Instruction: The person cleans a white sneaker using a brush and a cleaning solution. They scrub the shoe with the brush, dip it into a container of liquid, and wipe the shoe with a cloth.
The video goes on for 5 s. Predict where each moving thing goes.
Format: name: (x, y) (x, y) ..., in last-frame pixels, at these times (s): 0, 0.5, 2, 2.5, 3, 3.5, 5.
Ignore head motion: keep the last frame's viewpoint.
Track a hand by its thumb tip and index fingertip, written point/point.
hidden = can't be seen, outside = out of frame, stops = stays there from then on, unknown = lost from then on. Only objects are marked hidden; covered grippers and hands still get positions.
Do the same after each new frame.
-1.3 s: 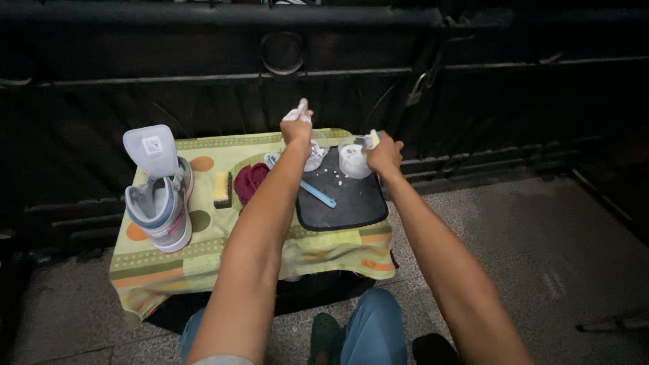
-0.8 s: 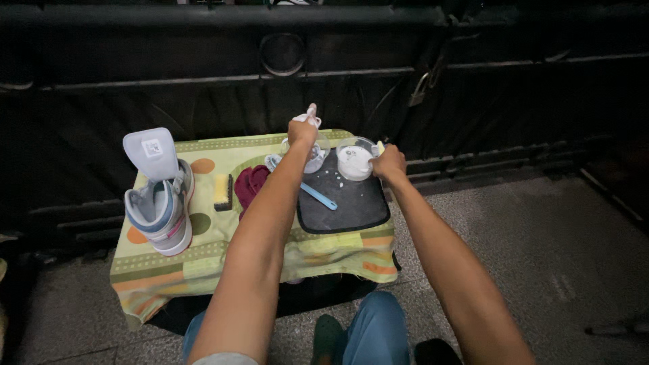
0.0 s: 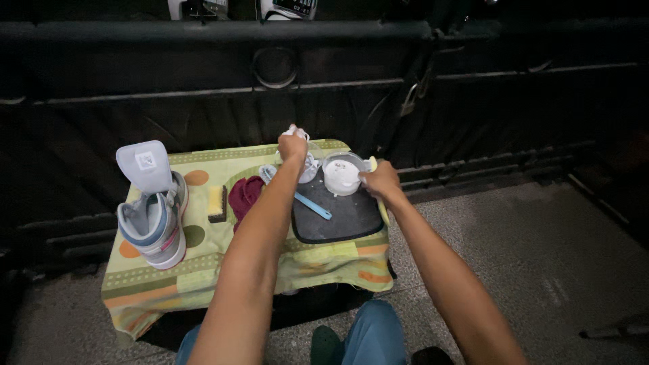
yellow-handled scrub brush: (372, 165) (358, 172) (318, 161) (325, 169) (333, 175) (322, 153) (282, 219)
soapy white shoelace: (296, 134) (293, 138) (299, 139) (294, 144) (299, 145) (301, 159) (269, 225)
left hand: (296, 125)/(296, 134) (304, 133)/(295, 137) (305, 129)/(303, 137) (295, 129)/(301, 133) (301, 137)/(299, 138) (312, 143)/(317, 144) (271, 213)/(274, 197)
right hand: (359, 174)/(368, 171) (336, 153)/(344, 149) (304, 147)/(308, 148) (307, 143)/(310, 143) (318, 144)/(321, 150) (315, 156)/(319, 134) (269, 232)/(266, 213)

